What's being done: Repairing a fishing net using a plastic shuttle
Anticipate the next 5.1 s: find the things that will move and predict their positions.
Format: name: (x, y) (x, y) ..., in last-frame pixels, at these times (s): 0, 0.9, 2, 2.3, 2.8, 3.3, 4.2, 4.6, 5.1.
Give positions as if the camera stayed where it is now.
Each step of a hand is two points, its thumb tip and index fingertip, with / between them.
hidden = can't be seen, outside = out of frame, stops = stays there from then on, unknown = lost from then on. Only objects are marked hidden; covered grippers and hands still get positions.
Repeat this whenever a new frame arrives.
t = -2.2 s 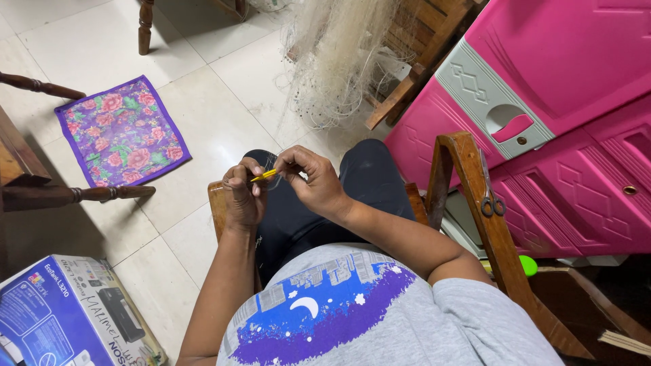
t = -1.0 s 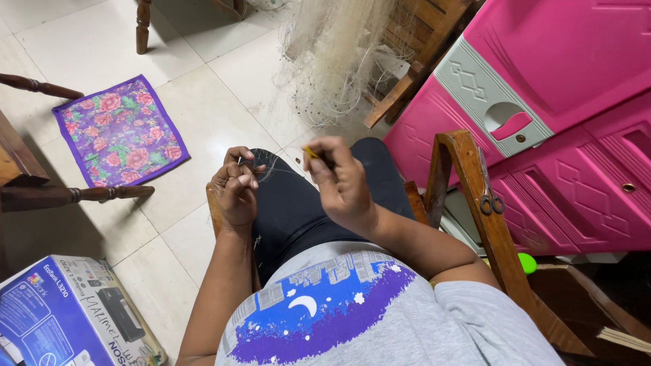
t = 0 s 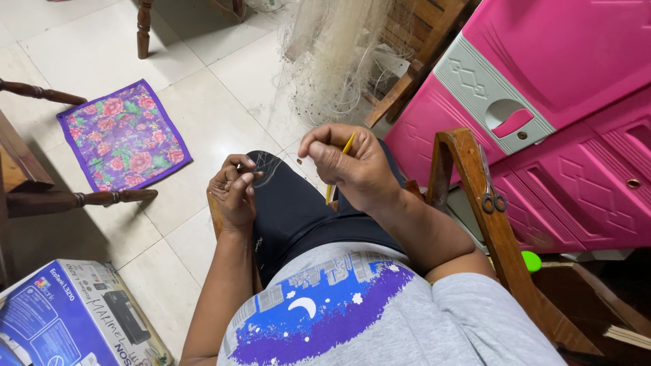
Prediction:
yellow plastic netting shuttle: (340, 168) (303, 164) (283, 167) (314, 186) (309, 205) (324, 215) (370, 91) (323, 93) (308, 124)
translucent nylon fishing net: (261, 171) (268, 171) (266, 176) (273, 171) (273, 169) (271, 170) (309, 179) stops
left hand: (249, 176)/(237, 196) (258, 165)/(241, 194) (274, 168)/(255, 197) (271, 166)/(250, 194) (264, 164)/(246, 191) (254, 159)/(242, 186) (310, 181)/(287, 196) (311, 182)/(289, 199) (307, 180)/(285, 196)
right hand: (312, 149)/(301, 152) (286, 158)/(278, 153) (265, 186)/(261, 183) (305, 189)/(302, 187) (296, 209)/(287, 203) (297, 245)/(269, 253) (328, 134)/(332, 144) (305, 122)/(311, 137) (297, 143)/(296, 141)

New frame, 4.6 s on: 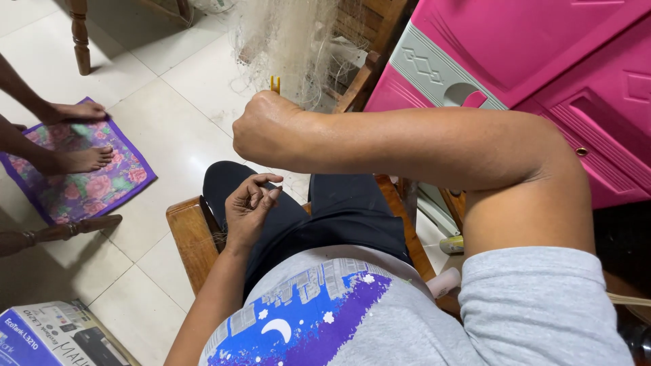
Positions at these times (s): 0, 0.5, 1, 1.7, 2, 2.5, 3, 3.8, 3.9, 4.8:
yellow plastic netting shuttle: (275, 97) (265, 130) (188, 213) (184, 246) (182, 266) (270, 172) (268, 177) (303, 183) (311, 164) (267, 249)
translucent nylon fishing net: (275, 187) (273, 187) (267, 182) (264, 188) (256, 186) (254, 181) (254, 184) (260, 185) (258, 182) (266, 178)
left hand: (276, 190)/(256, 209) (272, 188)/(250, 208) (265, 184)/(248, 202) (243, 178)/(262, 183) (226, 174)/(241, 192) (225, 176)/(242, 184) (224, 177)/(240, 188) (233, 173)/(248, 191) (236, 176)/(250, 194) (264, 185)/(249, 202)
right hand: (261, 128)/(269, 144) (255, 151)/(254, 149) (178, 219)/(155, 227) outside (204, 257)/(185, 256) (270, 171)/(267, 167) (265, 174)/(264, 172) (303, 186)/(298, 183) (314, 169)/(309, 163) (259, 236)/(238, 206)

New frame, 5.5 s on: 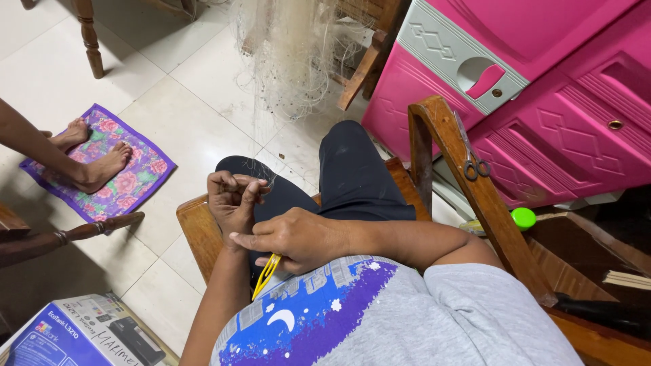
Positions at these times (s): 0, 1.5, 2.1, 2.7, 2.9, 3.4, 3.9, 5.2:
yellow plastic netting shuttle: (270, 270) (311, 258) (382, 112) (365, 76) (289, 117) (290, 129) (266, 144) (281, 137)
translucent nylon fishing net: (262, 176) (289, 172) (276, 146) (263, 146) (259, 145) stops
left hand: (254, 180)/(235, 185) (289, 173)/(292, 167) (272, 138)/(278, 142) (265, 141)/(264, 144) (253, 140)/(264, 146) (245, 142)/(264, 147) (252, 146)/(271, 151) (257, 145)/(270, 158)
right hand: (258, 263)/(235, 244) (282, 246)/(259, 228) (387, 115)/(358, 133) (359, 81)/(349, 66) (296, 114)/(276, 104) (274, 136)/(270, 128) (269, 144)/(273, 138) (259, 143)/(265, 139)

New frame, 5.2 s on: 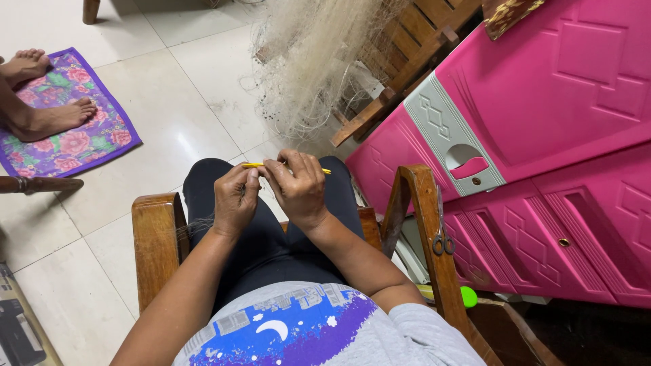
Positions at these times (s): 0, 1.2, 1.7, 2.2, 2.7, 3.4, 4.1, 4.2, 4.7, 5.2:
yellow plastic netting shuttle: (285, 168) (265, 172) (291, 192) (295, 199) (272, 252) (275, 262) (294, 180) (296, 175) (302, 177) (271, 184)
translucent nylon fishing net: (255, 171) (260, 174) (270, 174) (263, 174) (260, 173) (261, 171) (264, 170) (265, 170) (263, 174) (264, 179)
left hand: (256, 166)/(264, 182) (258, 167)/(272, 176) (263, 168)/(277, 180) (258, 166)/(273, 178) (253, 167)/(276, 175) (261, 165)/(264, 171) (259, 167)/(262, 168) (259, 167)/(262, 169) (264, 171)/(266, 173) (272, 176)/(275, 179)
right hand: (260, 166)/(268, 164) (260, 174)/(268, 169) (290, 192)/(286, 191) (284, 208)/(277, 195) (262, 239)/(245, 228) (257, 252)/(236, 251) (296, 185)/(288, 173) (296, 177)/(291, 170) (287, 175)/(284, 174) (270, 183)/(267, 179)

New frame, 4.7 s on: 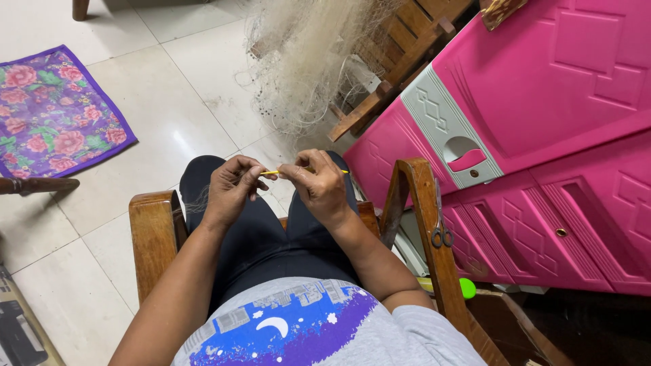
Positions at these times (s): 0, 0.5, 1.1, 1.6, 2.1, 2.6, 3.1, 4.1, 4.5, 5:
yellow plastic netting shuttle: (300, 173) (268, 181) (300, 192) (355, 210) (286, 195) (290, 193) (294, 190) (263, 149) (263, 146) (267, 141)
translucent nylon fishing net: (260, 171) (262, 176) (264, 172) (266, 170) (246, 170) (253, 166) (237, 160) (247, 163) (242, 161) (241, 160)
left hand: (261, 168)/(263, 170) (270, 173)/(272, 175) (266, 168)/(269, 167) (270, 170)/(266, 162) (229, 157)/(244, 133) (252, 166)/(255, 156) (231, 157)/(227, 162) (251, 167)/(247, 171) (241, 165)/(231, 169) (237, 153)/(239, 159)
right hand: (284, 171)/(281, 170) (267, 180)/(264, 175) (295, 205)/(290, 196) (322, 196)/(306, 193) (274, 196)/(274, 197) (276, 193)/(275, 193) (282, 189)/(279, 182) (250, 146)/(248, 145) (249, 141)/(252, 141) (248, 141)/(248, 142)

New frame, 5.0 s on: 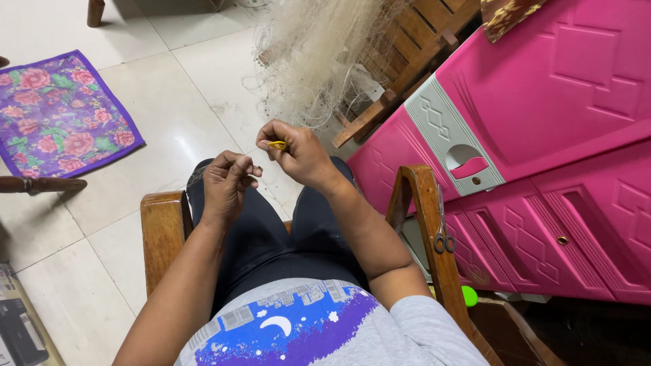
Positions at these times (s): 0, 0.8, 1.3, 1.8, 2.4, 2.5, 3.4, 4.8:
yellow plastic netting shuttle: (278, 145) (272, 155) (276, 152) (272, 157) (279, 159) (280, 159) (279, 117) outside
translucent nylon fishing net: (251, 163) (250, 164) (253, 159) (252, 160) (251, 161) (251, 161) (252, 161) (226, 189)
left hand: (247, 157)/(248, 163) (246, 161)/(247, 159) (250, 157)/(251, 158) (249, 157)/(249, 158) (238, 152)/(240, 155) (238, 153)/(239, 155) (247, 153)/(248, 156) (199, 171)/(199, 174)
right hand: (260, 144)/(259, 145) (262, 159)/(258, 156) (264, 152)/(262, 155) (256, 157)/(263, 148) (267, 160)/(265, 150) (265, 159)/(266, 149) (258, 122)/(268, 133) outside

